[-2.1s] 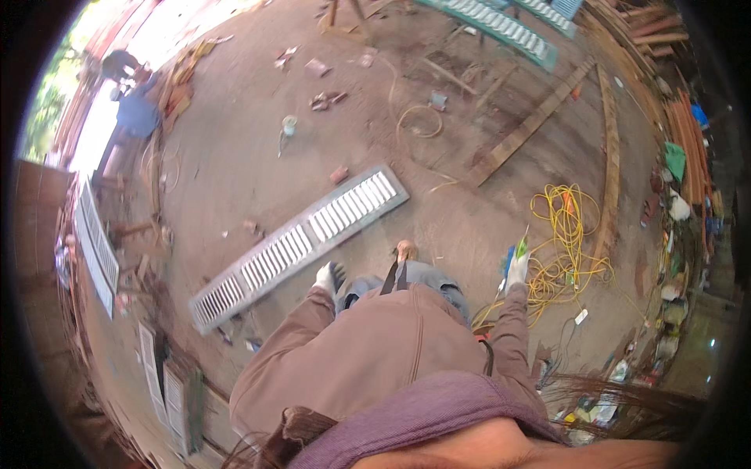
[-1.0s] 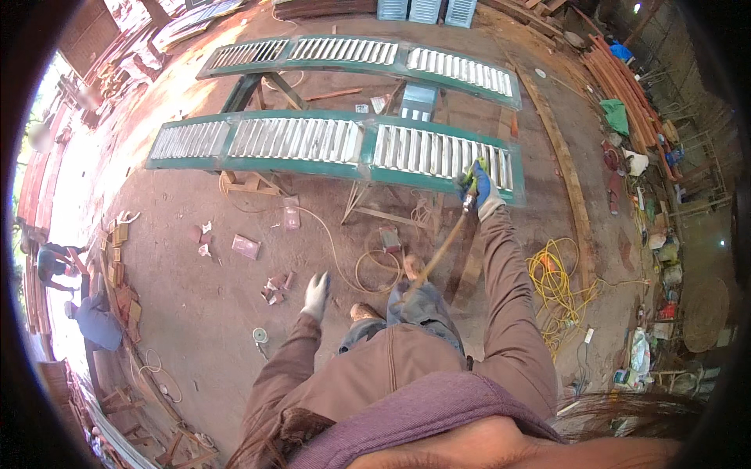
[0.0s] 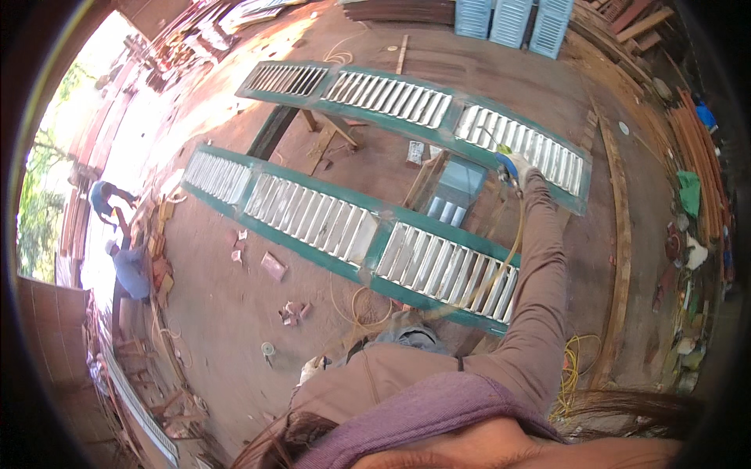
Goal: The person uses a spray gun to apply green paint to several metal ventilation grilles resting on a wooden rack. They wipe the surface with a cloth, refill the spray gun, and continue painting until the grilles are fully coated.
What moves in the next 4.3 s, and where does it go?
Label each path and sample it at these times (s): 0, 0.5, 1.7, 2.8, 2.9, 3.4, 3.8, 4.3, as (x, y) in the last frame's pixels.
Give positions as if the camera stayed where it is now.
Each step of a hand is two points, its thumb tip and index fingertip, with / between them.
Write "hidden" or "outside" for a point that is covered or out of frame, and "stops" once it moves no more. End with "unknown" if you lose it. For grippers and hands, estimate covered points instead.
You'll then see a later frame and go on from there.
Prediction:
green air blow gun: (505, 154) (485, 144) (253, 187) (197, 181) (196, 175) (280, 227) (245, 129) (338, 92)
tan air hose: (475, 293) (412, 329) (278, 273) (217, 255) (215, 256) (231, 213) (250, 173) (310, 196)
left hand: (326, 360)/(321, 358) (318, 355)/(317, 350) (245, 307)/(247, 307) (215, 254)/(219, 255) (213, 259)/(217, 259) (213, 200)/(207, 193) (244, 166)/(238, 164) (242, 172)/(234, 168)
right hand: (500, 151)/(497, 165) (471, 145)/(482, 147) (250, 190)/(262, 180) (197, 186)/(208, 179) (194, 181)/(204, 173) (271, 231)/(287, 224) (241, 136)/(247, 138) (331, 89)/(336, 96)

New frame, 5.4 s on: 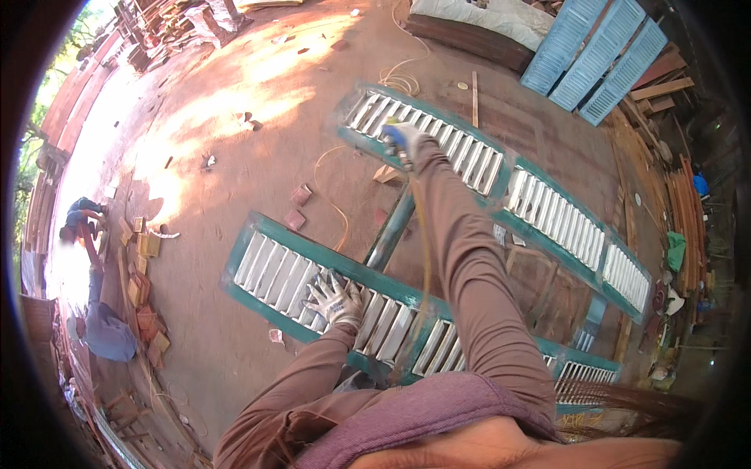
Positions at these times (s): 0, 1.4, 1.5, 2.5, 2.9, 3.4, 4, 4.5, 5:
green air blow gun: (392, 125) (637, 316) (618, 305) (553, 368) (504, 446) (569, 439) (491, 438) (375, 403) (380, 429)
tan air hose: (425, 287) (550, 389) (560, 402) (521, 442) outside (481, 468) (442, 434) (404, 423) (366, 411)
left hand: (351, 286)/(329, 272) (421, 304)/(404, 292) (452, 313)/(440, 299) (472, 314)/(462, 298) (470, 364)/(483, 346) (435, 382)/(451, 363) (409, 374)/(402, 353) (350, 414)/(343, 404) (301, 428)/(297, 425)
right hand: (397, 132)/(395, 141) (627, 300)/(620, 301) (616, 303)/(610, 305) (545, 372)/(540, 366) (516, 449)/(515, 443) (569, 431)/(564, 433) (485, 426)/(485, 414) (377, 362)/(392, 342) (395, 360)/(395, 351)

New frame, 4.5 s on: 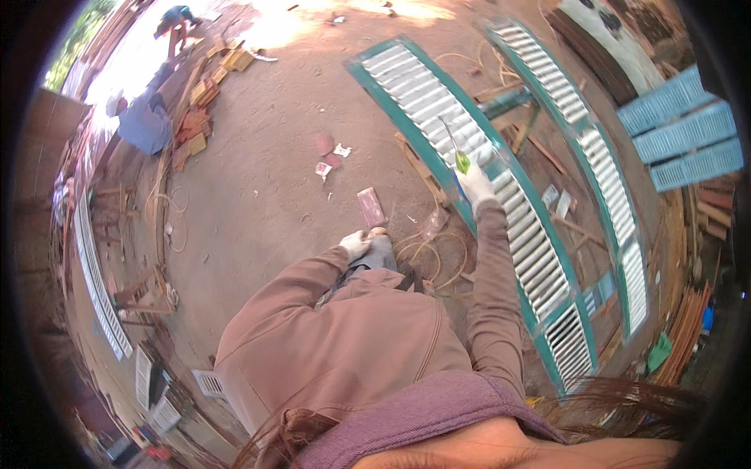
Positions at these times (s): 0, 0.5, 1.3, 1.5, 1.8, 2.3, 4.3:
green air blow gun: (462, 163) (482, 169) (416, 289) (406, 302) (408, 318) (321, 310) (295, 336)
spray gun with white cup: hidden hidden (311, 303) (311, 303) (311, 303) (311, 303) (339, 308)
tan air hose: (432, 258) (398, 233) (449, 278) (436, 293) (411, 295) (389, 296) (390, 306)
left hand: (371, 242)/(367, 235) (317, 229)/(311, 231) (397, 273)/(400, 279) (390, 287)/(393, 292) (411, 310)/(400, 312) (325, 308)/(326, 310) (368, 324)/(361, 313)
right hand: (453, 168)/(467, 166) (470, 172)/(469, 169) (454, 279)/(443, 267) (435, 289)/(425, 279) (429, 301)/(430, 295) (419, 286)/(422, 278) (385, 300)/(388, 296)

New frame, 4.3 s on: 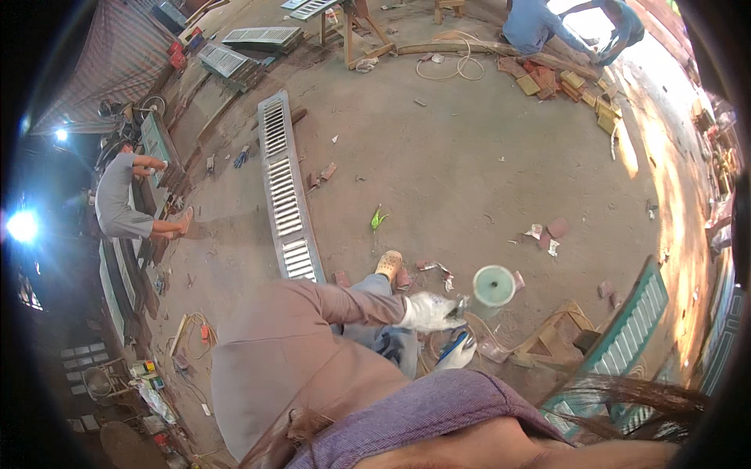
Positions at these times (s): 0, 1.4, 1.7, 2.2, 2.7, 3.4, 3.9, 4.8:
spray gun with white cup: (472, 299) (553, 275) (534, 284) (461, 308) (548, 325) (483, 333) (479, 335) (478, 328)
round paint cup lid: (494, 285) (600, 196) (604, 203) (561, 226) (629, 328) (502, 378) (496, 376) (495, 361)
tan air hose: (452, 340) (444, 403) (452, 405) (447, 404) (448, 392) (433, 363) (431, 367) (435, 358)
left hand: (448, 329)/(455, 317) (498, 321)/(536, 325) (463, 317)/(505, 325) (404, 334)/(430, 336) (544, 329)/(560, 307) (467, 325)/(486, 312) (461, 332)/(481, 324) (464, 331)/(471, 327)
right hand: (462, 336)/(461, 336) (485, 394)/(519, 392) (449, 388)/(485, 390) (376, 377)/(421, 376) (462, 328)/(488, 339) (482, 345)/(521, 379) (480, 351)/(522, 371) (484, 344)/(518, 344)

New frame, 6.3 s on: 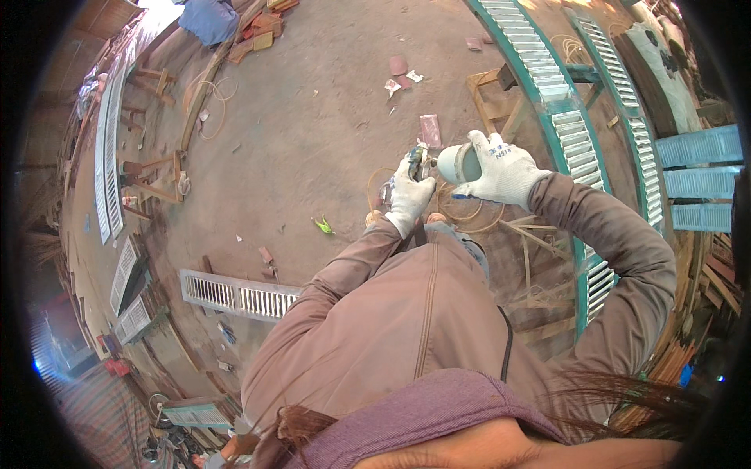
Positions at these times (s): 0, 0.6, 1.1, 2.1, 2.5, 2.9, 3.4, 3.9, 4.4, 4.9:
spray gun with white cup: (429, 163) (425, 168) (419, 162) (413, 169) (419, 163) (431, 165) (423, 148) (424, 149) (432, 156) (481, 203)
round paint cup lid: (469, 163) (481, 156) (459, 161) (448, 161) (458, 158) (466, 173) (463, 134) (469, 137) (479, 155) (522, 211)
tan air hose: (467, 213) (473, 214) (473, 210) (485, 226) (475, 229) (481, 228) (471, 218) (516, 207) (518, 216) (420, 242)
left hand: (430, 175)/(424, 152) (421, 183)/(420, 168) (418, 177)/(415, 159) (420, 182)/(418, 160) (418, 180)/(419, 158) (425, 182)/(432, 166) (426, 169)/(425, 151) (428, 162)/(425, 147) (429, 167)/(432, 155) (472, 207)/(475, 196)
right hand: (470, 192)/(475, 140) (491, 167)/(457, 137) (470, 185)/(444, 137) (449, 207)/(427, 167) (439, 179)/(444, 140) (459, 206)/(444, 180) (440, 171)/(437, 133) (442, 134)/(458, 120) (444, 170)/(452, 146) (501, 227)/(534, 224)

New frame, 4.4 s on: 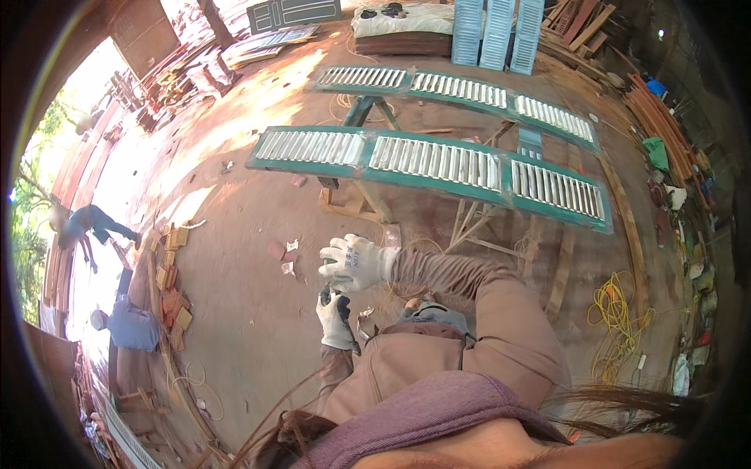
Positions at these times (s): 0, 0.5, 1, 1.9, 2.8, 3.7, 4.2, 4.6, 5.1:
spray gun with white cup: (336, 288) (386, 276) (508, 238) (660, 232) (662, 231) (664, 235) (662, 237) stops
round paint cup lid: (345, 258) (405, 248) (527, 221) (687, 213) (681, 215) (677, 215) (674, 217) stops
tan air hose: (422, 246) (392, 340) (469, 247) (626, 273) (654, 261) (668, 269) stops
left hand: (342, 296)/(335, 288) (390, 283)/(383, 276) (514, 251)/(502, 229) (563, 246)/(560, 244) (569, 196)/(562, 192) (571, 197)/(563, 192) (563, 194)/(553, 187) (557, 197)/(549, 189) (565, 194)/(556, 188)
right hand: (340, 291)/(326, 274) (409, 272)/(421, 243) (490, 266)/(502, 239) (654, 240)/(657, 236) (661, 236)/(661, 241) (664, 243)/(662, 244) (660, 245)/(659, 246) stops

